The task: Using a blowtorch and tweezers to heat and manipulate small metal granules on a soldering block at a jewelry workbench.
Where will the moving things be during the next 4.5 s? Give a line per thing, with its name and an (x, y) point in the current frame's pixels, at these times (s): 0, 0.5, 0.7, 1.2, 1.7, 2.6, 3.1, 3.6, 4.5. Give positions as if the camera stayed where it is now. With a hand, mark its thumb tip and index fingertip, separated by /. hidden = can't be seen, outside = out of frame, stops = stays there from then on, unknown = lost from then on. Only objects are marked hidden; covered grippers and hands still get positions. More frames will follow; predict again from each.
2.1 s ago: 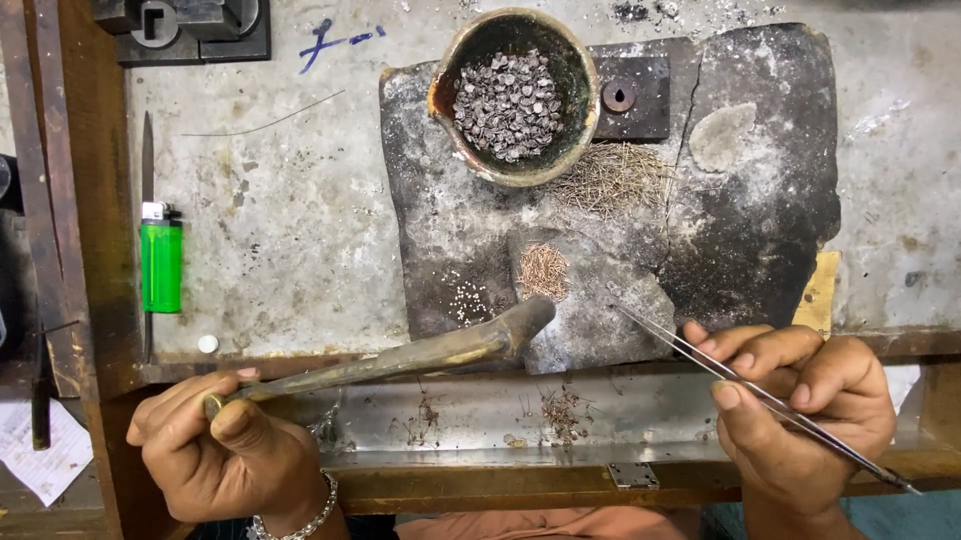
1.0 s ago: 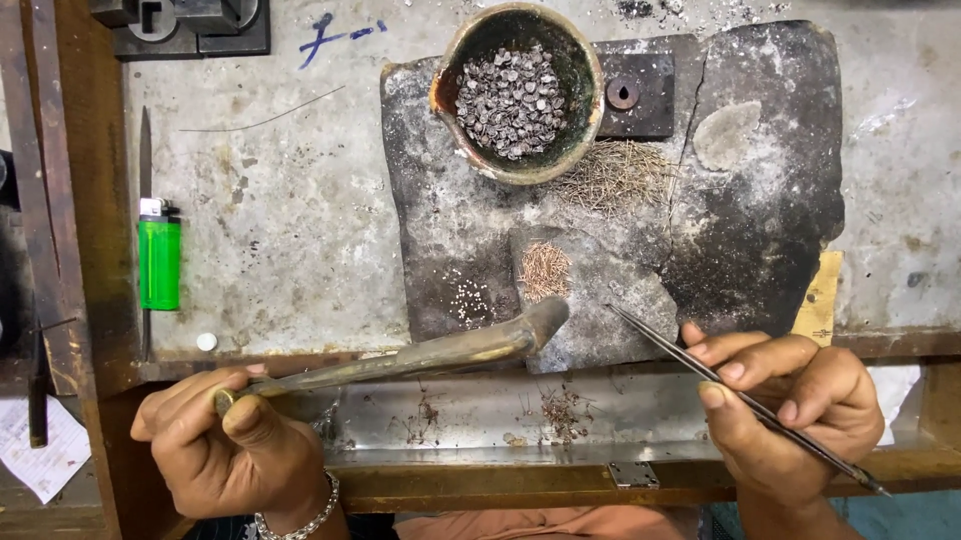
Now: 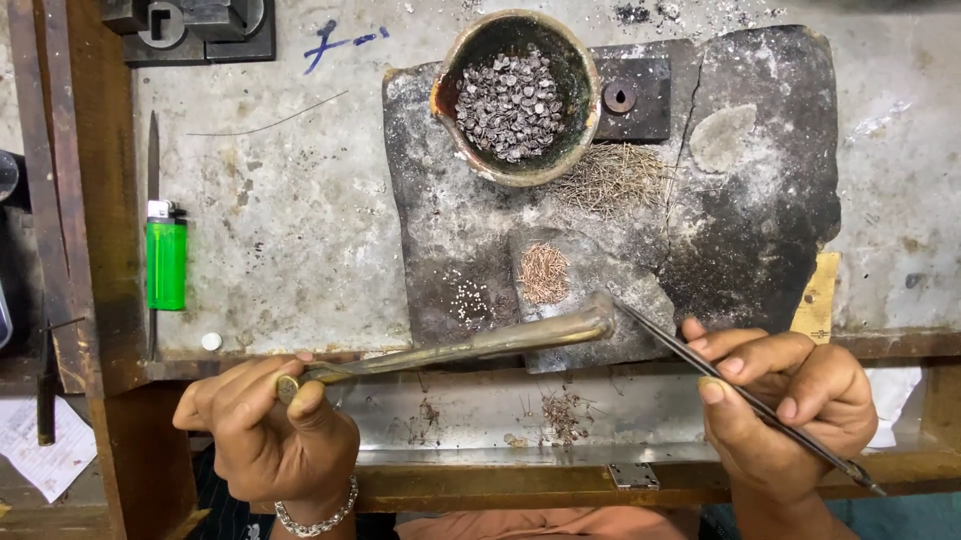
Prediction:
brass blowtorch: (447, 353) (451, 357) (448, 356) (450, 357) (425, 357) (402, 376) (423, 381) stops
long steel tweezers: (748, 397) (746, 411) (744, 404) (738, 408) (749, 402) (698, 458) (732, 458) (725, 451) (727, 450)
left hand: (306, 387)/(293, 375) (307, 393)/(293, 378) (301, 395)/(289, 382) (303, 390)/(290, 379) (279, 395)/(266, 388) (246, 412)/(241, 402) (273, 408)/(264, 395) stops
right hand: (712, 394)/(786, 413) (709, 407)/(781, 432) (708, 401)/(783, 426) (704, 407)/(774, 433) (713, 400)/(793, 416) (673, 478)/(729, 497) (693, 453)/(753, 464) (684, 446)/(748, 458) (690, 444)/(754, 454)

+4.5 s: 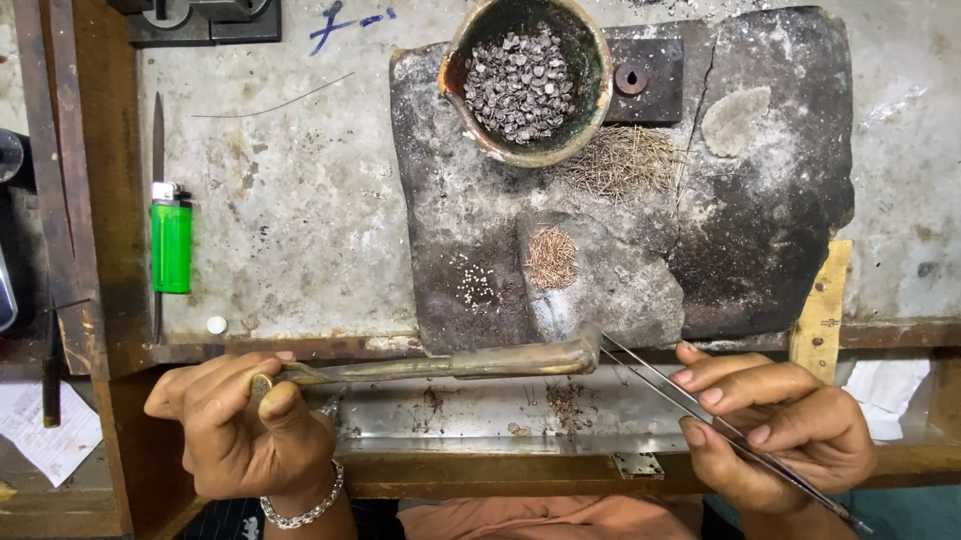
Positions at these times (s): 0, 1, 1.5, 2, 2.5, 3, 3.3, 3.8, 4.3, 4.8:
brass blowtorch: (429, 366) (410, 357) (414, 350) (429, 341) (427, 371) (432, 386) (428, 394) (414, 402) (444, 405) (416, 409)
long steel tweezers: (734, 435) (753, 428) (761, 437) (756, 438) (749, 417) (747, 414) (745, 418) stops
left hand: (276, 393)/(268, 376) (251, 392)/(247, 385) (259, 389)/(253, 378) (276, 376)/(268, 367) (274, 394)/(267, 377) (273, 409)/(267, 385) (267, 417)/(261, 390) (256, 431)/(251, 403) (289, 434)/(278, 403) (259, 437)/(259, 405)
right hand: (697, 430)/(762, 439) (708, 422)/(775, 432) (709, 415)/(778, 431) (715, 434)/(774, 451) (713, 411)/(767, 430) stops

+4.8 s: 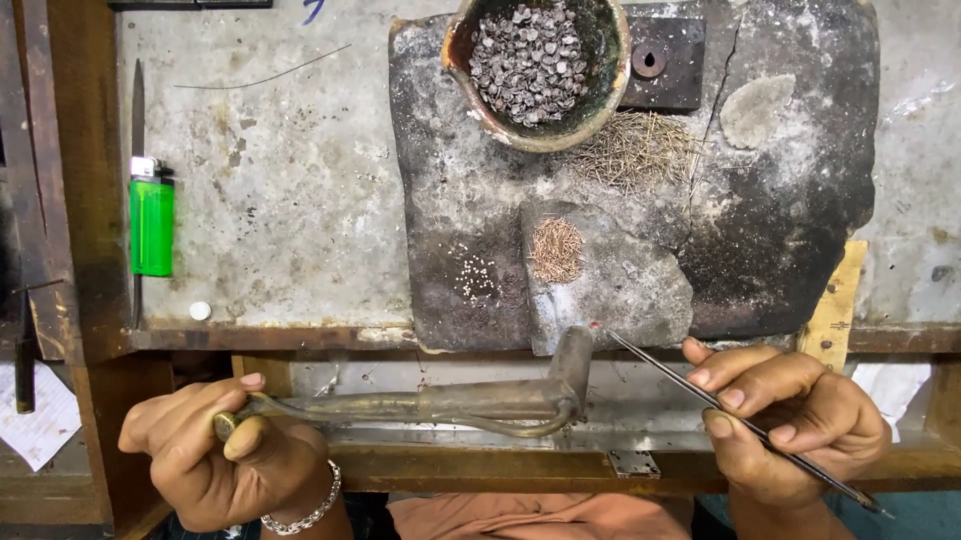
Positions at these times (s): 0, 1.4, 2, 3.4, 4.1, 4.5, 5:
brass blowtorch: (408, 405) (431, 389) (431, 384) (407, 373) (408, 361) (424, 353) (447, 350)
long steel tweezers: (748, 426) (744, 424) (744, 423) (741, 422) (767, 409) stops
left hand: (241, 434)/(242, 398) (267, 407)/(260, 385) (268, 405)/(261, 386) (243, 407)/(235, 381) (241, 395)/(238, 376) (263, 391)/(254, 374) (289, 379)/(281, 366)
right hand: (719, 422)/(775, 441) (715, 426)/(769, 438) (715, 425)/(767, 438) (712, 422)/(773, 438) (730, 404)/(796, 416) (716, 405)/(781, 416) (723, 402)/(787, 412)

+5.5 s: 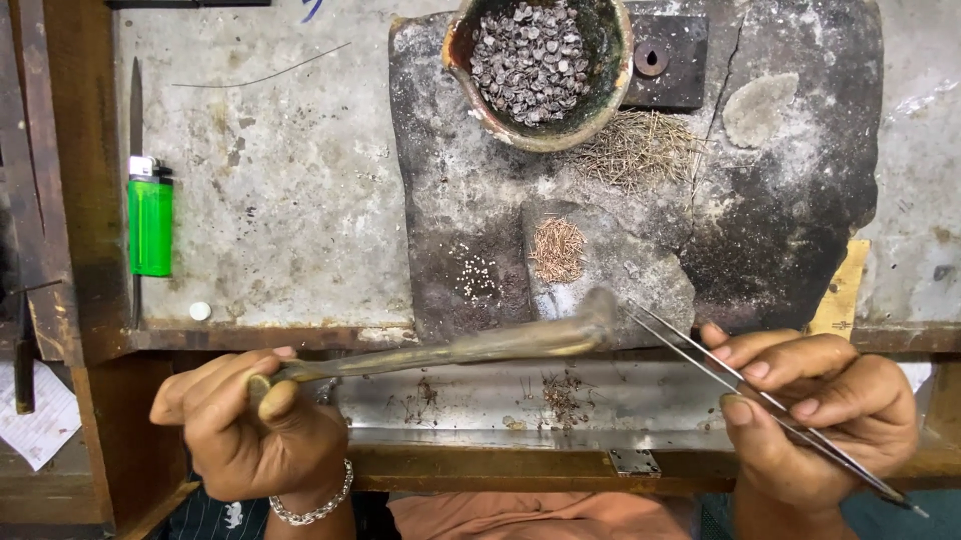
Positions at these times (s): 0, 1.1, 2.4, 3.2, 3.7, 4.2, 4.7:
brass blowtorch: (435, 354) (373, 363) (439, 360) (442, 373) (441, 375) (442, 372) (453, 365)
long steel tweezers: (775, 409) (772, 334) (760, 392) (756, 398) stops
left hand: (280, 392)/(267, 377) (198, 412)/(194, 401) (284, 383)/(277, 369) (291, 399)/(279, 377) (287, 399)/(277, 377) (286, 395)/(278, 375) (293, 392)/(284, 373)
right hand: (738, 408)/(804, 413) (736, 321)/(789, 325) (744, 400)/(791, 414) (735, 402)/(788, 415) (733, 404)/(787, 416) stops

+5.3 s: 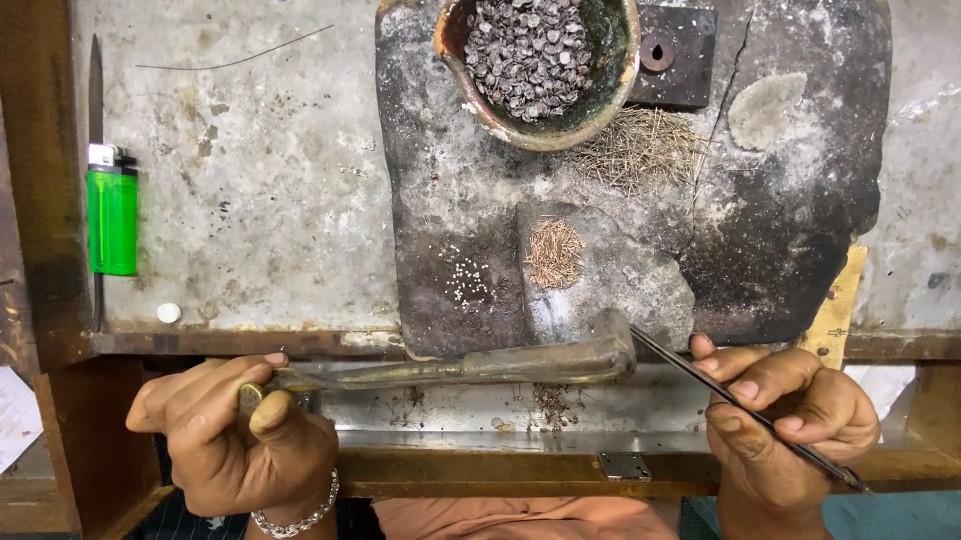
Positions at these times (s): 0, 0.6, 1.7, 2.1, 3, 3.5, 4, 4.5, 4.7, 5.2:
brass blowtorch: (441, 370) (443, 372) (407, 366) (397, 371) (394, 372) (439, 352) (439, 362) (441, 368) (439, 369) (372, 373)
long steel tweezers: (751, 409) (750, 410) (744, 410) (752, 427) (781, 429) (768, 417) (765, 411) (764, 410) (778, 411) (761, 385)
left hand: (268, 406)/(260, 381) (271, 406)/(263, 381) (234, 408)/(226, 389) (220, 413)/(216, 388) (211, 413)/(207, 391) (273, 385)/(262, 371) (278, 390)/(265, 372) (278, 396)/(261, 378) (273, 399)/(260, 380) (175, 426)/(175, 402)
right hand: (724, 421)/(784, 433) (726, 419)/(783, 432) (728, 431)/(789, 436) (731, 434)/(797, 440) (759, 424)/(830, 432) (722, 408)/(796, 423) (726, 409)/(795, 419) (727, 405)/(796, 422) (741, 406)/(810, 420) (723, 379)/(799, 390)

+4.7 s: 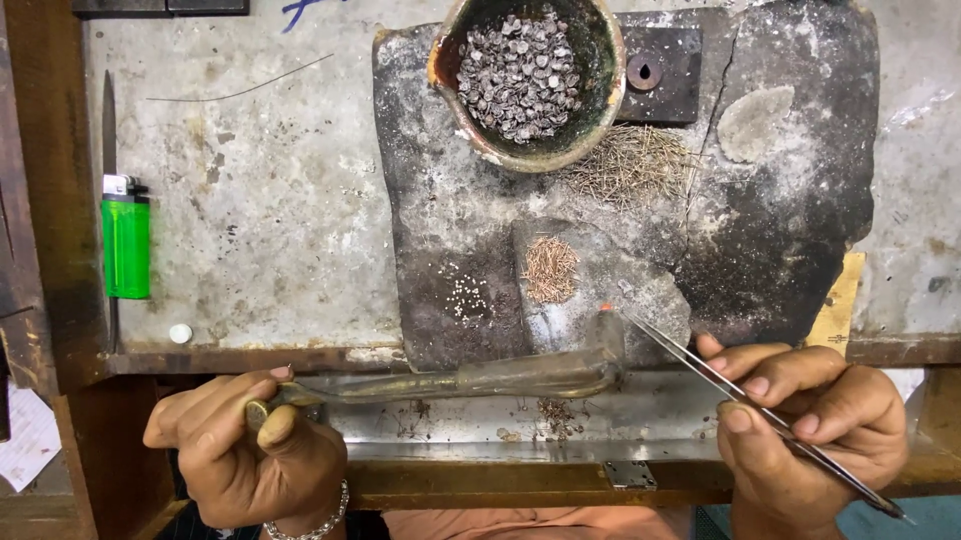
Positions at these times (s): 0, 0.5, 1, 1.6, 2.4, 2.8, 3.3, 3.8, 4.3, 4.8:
brass blowtorch: (438, 384) (373, 389) (369, 384) (375, 382) (382, 372) (381, 374) (384, 378) (406, 349) (426, 345) (435, 366)
long steel tweezers: (773, 420) (755, 395) (748, 383) (747, 381) (766, 393) (723, 418) (698, 429) (729, 441) (753, 414) (752, 421)
left hand: (277, 418)/(266, 399) (183, 447)/(184, 422) (180, 446)/(181, 422) (194, 442)/(187, 422) (206, 430)/(202, 417) (204, 429)/(202, 412) (200, 438)/(199, 414) (240, 414)/(231, 403) (271, 402)/(258, 389) (276, 404)/(268, 390)
right hand: (738, 415)/(806, 429) (718, 389)/(792, 400) (713, 373)/(790, 383) (716, 377)/(793, 389) (727, 384)/(808, 397) (684, 409)/(775, 445) (663, 413)/(738, 464) (706, 451)/(797, 503) (741, 426)/(817, 455) (722, 413)/(791, 445)

